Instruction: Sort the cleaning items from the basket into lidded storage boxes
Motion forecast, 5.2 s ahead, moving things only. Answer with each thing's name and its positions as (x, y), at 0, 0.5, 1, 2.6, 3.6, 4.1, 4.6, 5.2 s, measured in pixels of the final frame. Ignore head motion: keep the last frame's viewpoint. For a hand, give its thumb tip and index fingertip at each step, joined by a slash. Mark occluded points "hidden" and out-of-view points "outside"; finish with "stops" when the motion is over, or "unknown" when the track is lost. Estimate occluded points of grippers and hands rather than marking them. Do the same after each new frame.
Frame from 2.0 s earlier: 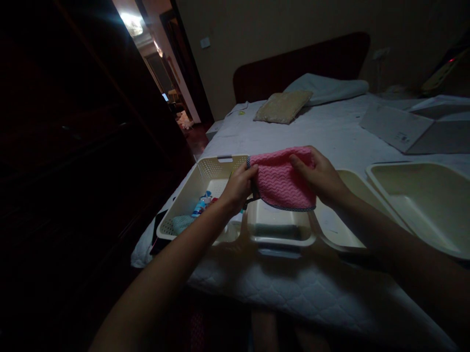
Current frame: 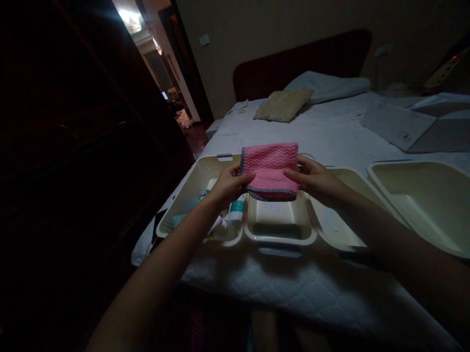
pink cleaning cloth: (270, 172) (273, 177) (274, 179) (330, 195) hidden hidden (327, 202) (327, 202)
left hand: (261, 177)/(256, 168) (253, 179)/(250, 171) (252, 157)/(253, 170) (319, 192)/(319, 189) unknown
right hand: (283, 171)/(280, 161) (285, 177)/(283, 168) (295, 164)/(283, 175) (338, 194)/(335, 192) unknown

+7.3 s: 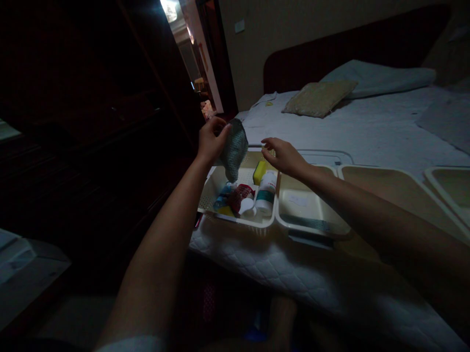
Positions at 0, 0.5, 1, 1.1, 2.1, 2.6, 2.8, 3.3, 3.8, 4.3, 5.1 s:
green cleaning cloth: (234, 149) (265, 171) (278, 168) (281, 170) (314, 152) (347, 157) (332, 162) (346, 164) (336, 181) (332, 182) (327, 181)
left hand: (230, 126)/(228, 128) (266, 147)/(265, 147) (285, 150)/(272, 145) (286, 155)/(276, 148) (270, 145)/(265, 145) (290, 134)/(283, 138) unknown
right hand: (263, 152)/(260, 144) (276, 148)/(272, 148) (286, 138)/(280, 137) (289, 137)/(283, 135) (383, 114)/(381, 113) (412, 117)/(414, 109) (403, 129)/(409, 131) (411, 116)/(423, 120) (330, 148)/(337, 150) (329, 152)/(333, 152) (330, 156)/(322, 148)

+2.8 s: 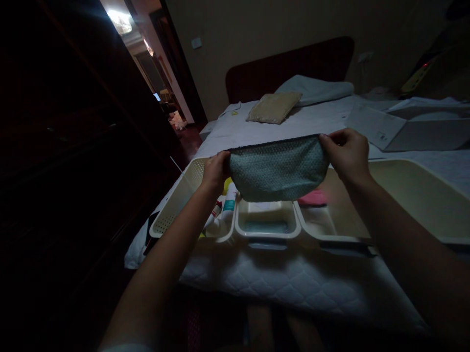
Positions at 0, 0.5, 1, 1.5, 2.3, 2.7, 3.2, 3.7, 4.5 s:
green cleaning cloth: (278, 169) (279, 173) (269, 191) (264, 193) (261, 192) (262, 195) (265, 196) (265, 199) (257, 185)
right hand: (321, 138)/(325, 139) (320, 129)/(328, 132) (265, 161)/(272, 161) (261, 166)/(265, 165) (264, 169)/(258, 162) (263, 168)/(268, 164) (267, 170)/(272, 167) (264, 168)/(268, 167) (268, 172)/(268, 167)

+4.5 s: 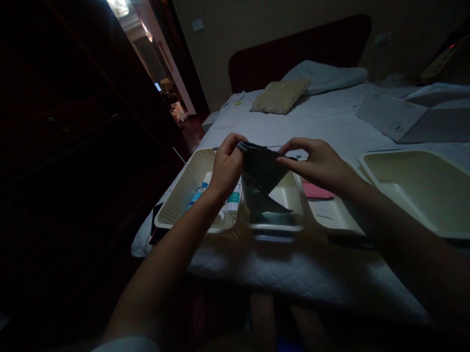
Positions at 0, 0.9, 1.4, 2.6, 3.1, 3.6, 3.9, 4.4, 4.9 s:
green cleaning cloth: (264, 176) (283, 161) (283, 166) (289, 151) (284, 153) (287, 161) (290, 164) (289, 171) (267, 161)
left hand: (246, 145)/(247, 150) (258, 163)/(256, 159) unknown
right hand: (276, 162)/(276, 157) (295, 126)/(298, 129) (294, 128)/(289, 127) (307, 120)/(303, 116) (301, 126)/(301, 124) (327, 123)/(329, 127) (321, 120)/(329, 124) (287, 139)/(292, 138) (272, 158)/(273, 147)

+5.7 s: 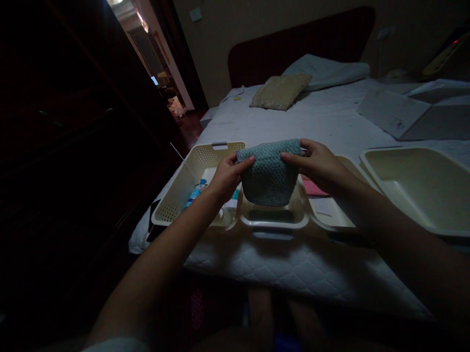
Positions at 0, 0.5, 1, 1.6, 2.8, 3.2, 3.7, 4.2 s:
green cleaning cloth: (269, 171) (266, 169) (272, 164) (274, 168) (273, 173) (273, 176) (269, 169) (285, 167)
left hand: (258, 157)/(254, 154) (248, 151)/(233, 147) (247, 158)/(245, 156) (265, 168)/(259, 158) (251, 173)/(253, 167) (247, 165)/(253, 172) (253, 173)/(247, 160) (263, 167)/(254, 162)
right hand: (278, 155)/(284, 150) (280, 157)/(281, 144) (288, 152)/(291, 146) (281, 148)/(285, 147) (287, 172)/(285, 165) (289, 155)/(286, 169) (279, 173)/(284, 164) (296, 165)/(304, 161)

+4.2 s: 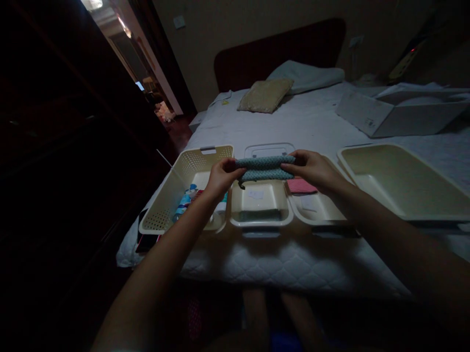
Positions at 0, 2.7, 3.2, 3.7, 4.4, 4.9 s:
green cleaning cloth: (265, 168) (395, 207) (395, 207) (395, 207) hidden hidden
left hand: (247, 170)/(239, 165) (359, 179)/(362, 179) (267, 154)/(265, 153) (192, 176)/(193, 174) (194, 189)/(196, 187) (195, 191)/(197, 190)
right hand: (277, 166)/(285, 162) (387, 195)/(382, 190) (292, 153)/(293, 148) (220, 170)/(220, 166) (215, 178)/(213, 174) (213, 177)/(210, 174)

